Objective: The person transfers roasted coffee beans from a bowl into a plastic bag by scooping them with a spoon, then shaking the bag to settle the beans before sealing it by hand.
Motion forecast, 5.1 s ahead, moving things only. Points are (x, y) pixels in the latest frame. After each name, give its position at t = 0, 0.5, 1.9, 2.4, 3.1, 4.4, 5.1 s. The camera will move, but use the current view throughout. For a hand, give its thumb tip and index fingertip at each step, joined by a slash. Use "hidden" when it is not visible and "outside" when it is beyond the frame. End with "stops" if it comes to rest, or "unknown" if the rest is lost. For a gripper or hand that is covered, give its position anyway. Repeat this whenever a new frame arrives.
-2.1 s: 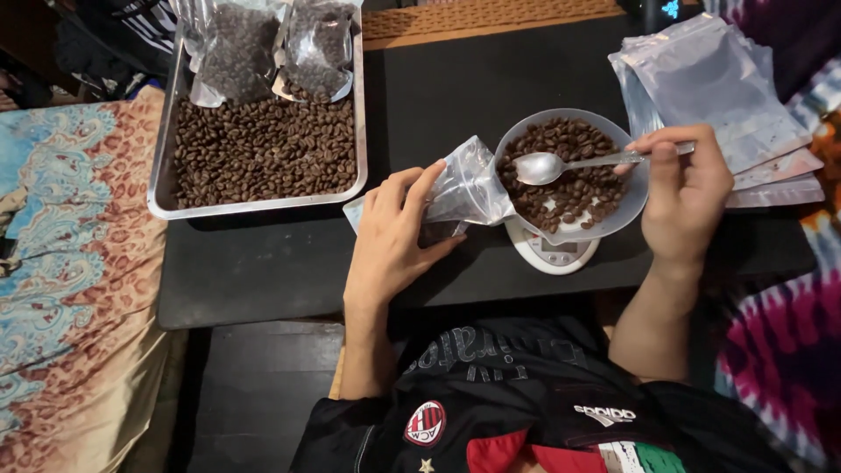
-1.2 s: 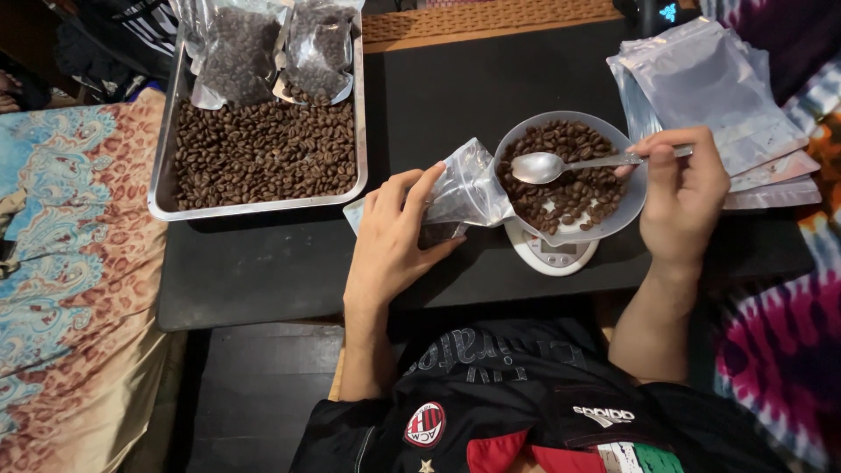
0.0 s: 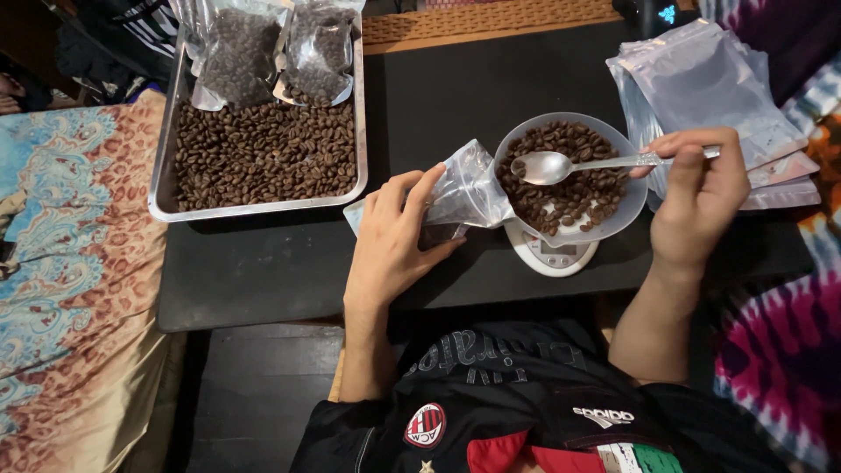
metal spoon: (611, 162) (580, 182) (613, 160) (606, 161) (606, 164) (621, 166) (614, 162)
right hand: (689, 145)/(673, 145) (623, 190)/(632, 178) (671, 143)/(670, 145) (655, 147)/(655, 148) (664, 145)/(663, 152) (682, 150)/(679, 151) (684, 145)/(676, 148)

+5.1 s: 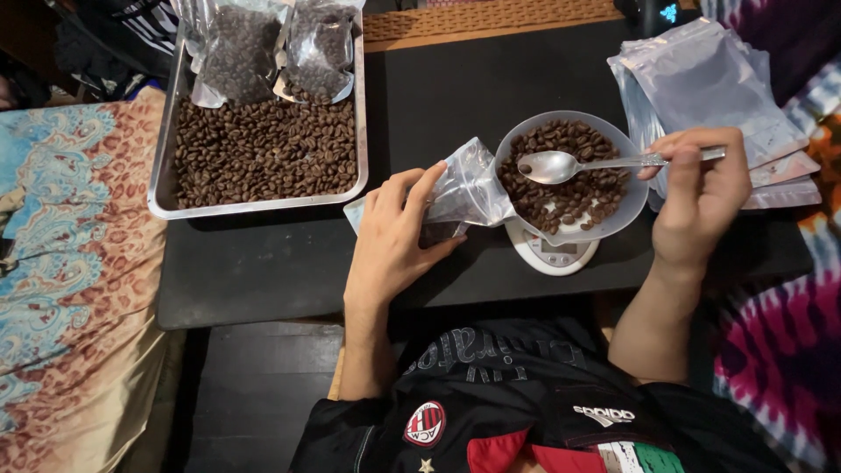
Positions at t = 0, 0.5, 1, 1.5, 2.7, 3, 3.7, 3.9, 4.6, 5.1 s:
metal spoon: (615, 162) (593, 174) (602, 165) (607, 162) (600, 162) (605, 163) (610, 162) (616, 163) (619, 166) (605, 165)
right hand: (685, 145)/(677, 148) (664, 173)/(652, 167) (660, 148)/(652, 150) (674, 143)/(664, 149) (651, 145)/(648, 150) (666, 144)/(660, 151) (673, 146)/(666, 151) (682, 145)/(674, 151) (706, 153)/(687, 156) (671, 145)/(660, 151)

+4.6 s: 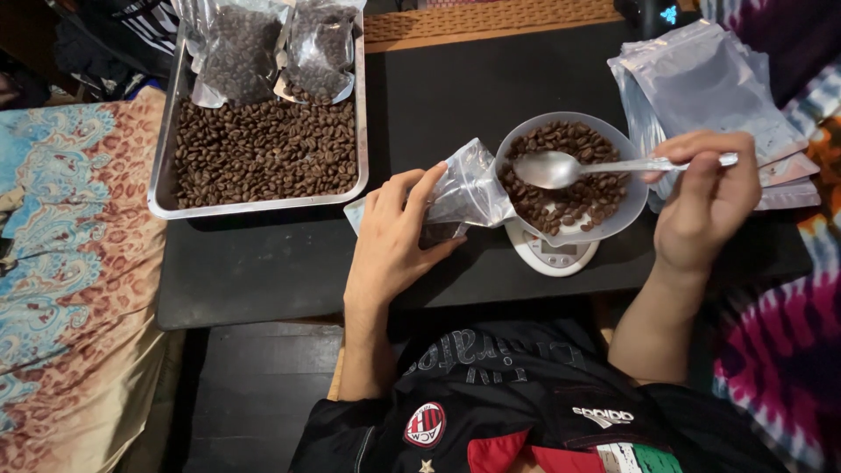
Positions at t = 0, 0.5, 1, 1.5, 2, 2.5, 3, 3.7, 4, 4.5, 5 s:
metal spoon: (620, 166) (605, 165) (600, 161) (609, 160) (599, 159) (610, 167) (602, 159) (610, 162) (614, 162) (585, 172) (598, 168)
right hand: (707, 153)/(688, 156) (672, 146)/(660, 151) (651, 145)/(650, 148) (672, 146)/(666, 148) (649, 147)/(648, 150) (668, 145)/(662, 154) (647, 146)/(648, 150) (670, 145)/(664, 149) (678, 144)/(668, 149) (652, 180)/(637, 170) (649, 151)/(641, 156)

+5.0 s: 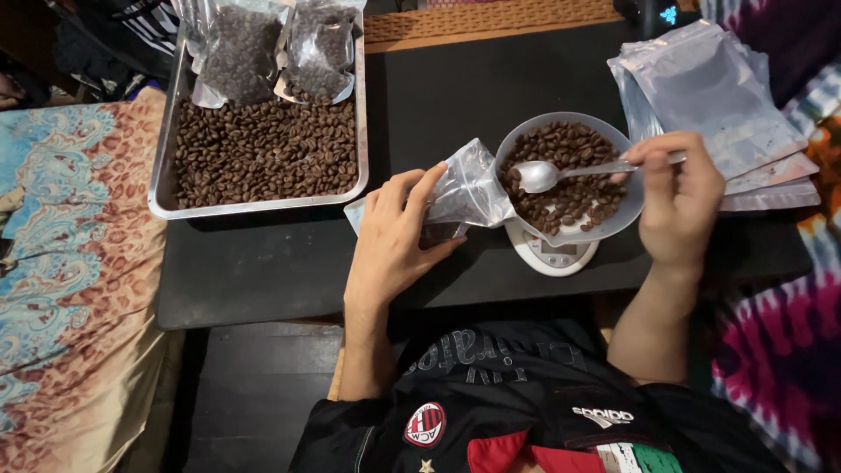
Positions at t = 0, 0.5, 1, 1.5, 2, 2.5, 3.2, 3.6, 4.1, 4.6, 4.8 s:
metal spoon: (597, 168) (612, 167) (622, 165) (623, 162) (626, 169) (601, 162) (613, 161) (618, 168) (599, 164) stops
right hand: (648, 151)/(640, 157) (679, 149)/(664, 155) (698, 147)/(679, 154) (704, 145)/(682, 154) (710, 146)/(689, 156) (654, 149)/(647, 151) (692, 151)/(675, 149) (697, 153)/(681, 156) (655, 148)/(646, 151) stops

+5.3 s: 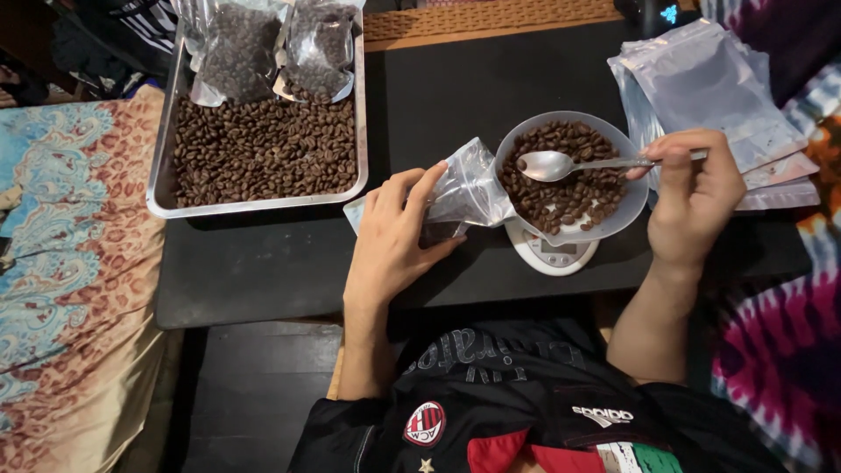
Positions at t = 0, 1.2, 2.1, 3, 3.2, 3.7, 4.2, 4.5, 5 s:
metal spoon: (608, 163) (596, 167) (592, 167) (603, 163) (601, 153) (592, 171) stops
clear zip bag with coffee beans: (447, 194) (448, 196) (448, 196) (449, 197) (444, 202) (476, 192) (492, 202) (486, 203) (476, 203)
left hand: (456, 242)/(443, 166) (457, 243)/(444, 167) (457, 243)/(444, 167) (461, 244)/(433, 168) (486, 250)/(384, 184) (504, 240)/(417, 187) (523, 261)/(451, 169) (439, 202)/(431, 193) (420, 197)/(414, 190)
right hand: (672, 146)/(660, 151) (650, 157)/(642, 157) (646, 156)/(641, 158) (674, 139)/(668, 136) (681, 140)/(687, 127) (599, 212)/(606, 194) (545, 209)/(553, 192) (558, 198)/(564, 188) (571, 170)/(571, 163)

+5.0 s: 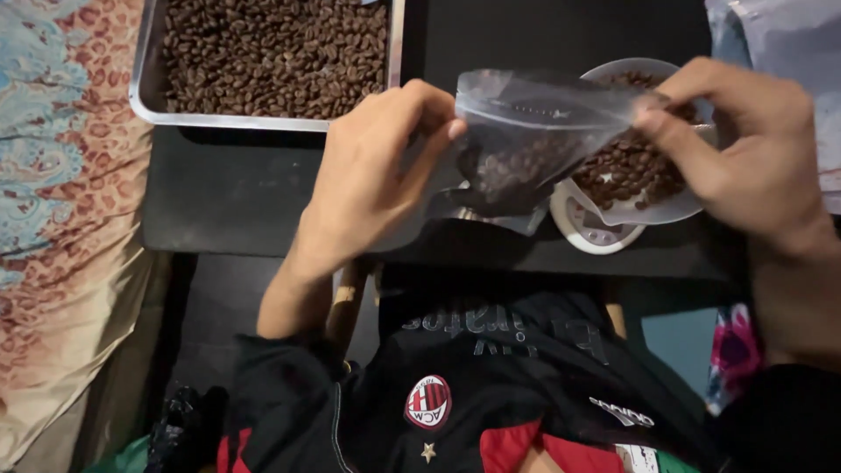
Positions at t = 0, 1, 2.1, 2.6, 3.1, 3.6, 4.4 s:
clear zip bag with coffee beans: (522, 148) (497, 135) (512, 166) (514, 177) (521, 174) (518, 174) (502, 195)
left hand: (459, 132)/(454, 122) (458, 159)/(453, 107) (467, 152)/(461, 129) (481, 171)/(483, 145) (494, 170)/(499, 145) (517, 170)/(524, 156) (455, 193)/(457, 178)
right hand: (640, 122)/(644, 112) (583, 131)/(583, 110) (579, 155)/(574, 143) (570, 167)/(567, 153) (558, 167)/(559, 155) (540, 181)/(547, 162) (561, 190)/(573, 181)

